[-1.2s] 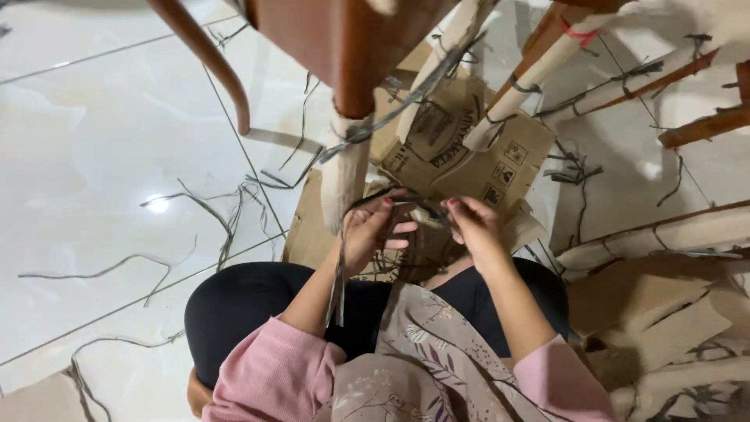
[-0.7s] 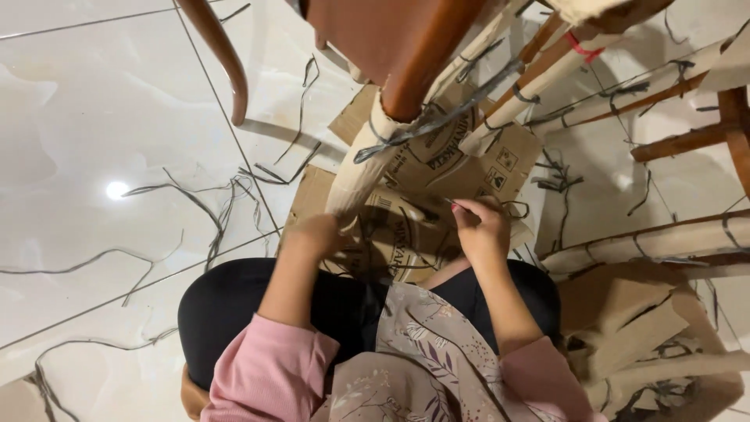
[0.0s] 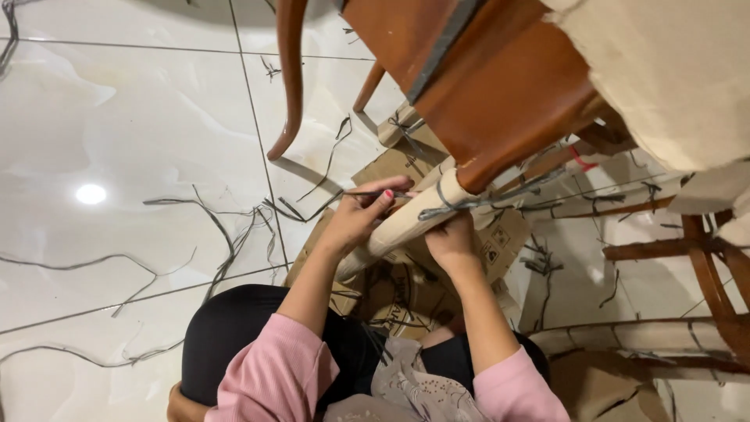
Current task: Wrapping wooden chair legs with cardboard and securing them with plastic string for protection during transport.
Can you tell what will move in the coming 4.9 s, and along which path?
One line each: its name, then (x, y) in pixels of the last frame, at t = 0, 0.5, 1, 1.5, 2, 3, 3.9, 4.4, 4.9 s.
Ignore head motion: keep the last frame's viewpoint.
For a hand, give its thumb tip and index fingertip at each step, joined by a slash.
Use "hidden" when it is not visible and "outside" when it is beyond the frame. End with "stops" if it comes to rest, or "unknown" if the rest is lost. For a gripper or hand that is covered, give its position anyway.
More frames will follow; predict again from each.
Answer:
grey plastic string: (396, 195) (383, 189) (378, 180) (383, 173) (414, 200) (424, 219) (436, 207) (432, 222) (436, 215)
beige cardboard chair-leg sleeve: (410, 218) (416, 201) (416, 191) (421, 189) (418, 194) (414, 178) stops
left hand: (393, 192)/(404, 178) (361, 156)/(378, 163) (352, 154)/(369, 157) (338, 141)/(360, 144) (421, 250)/(416, 263) (417, 236)/(420, 239) (416, 213)/(422, 203) (392, 240)/(394, 228) (418, 215)/(421, 214)
right hand: (436, 218)/(434, 216) (408, 228)/(424, 214) (405, 200)/(434, 191) (419, 192)/(435, 181) (415, 191)/(438, 187) (448, 230)/(442, 241) (452, 226)/(438, 240) (451, 236)/(436, 248) (453, 241)/(438, 244)

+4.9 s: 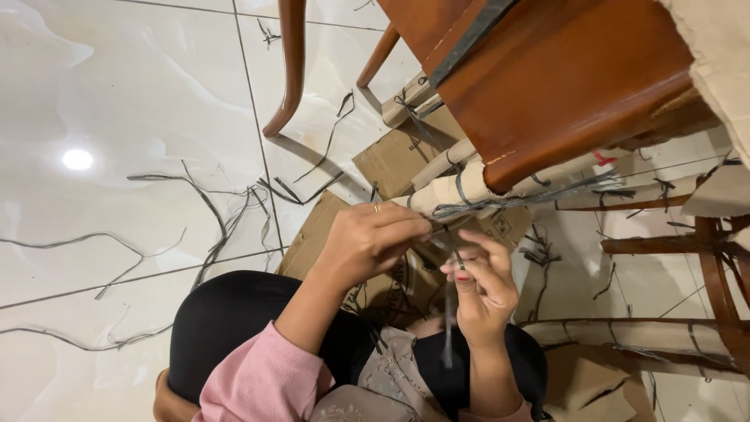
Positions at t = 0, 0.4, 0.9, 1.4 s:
grey plastic string: (443, 234) (436, 245) (432, 245) (429, 236)
right hand: (462, 267)/(442, 265) (421, 264)/(414, 267) (447, 245)/(437, 241) (443, 247)/(441, 241)

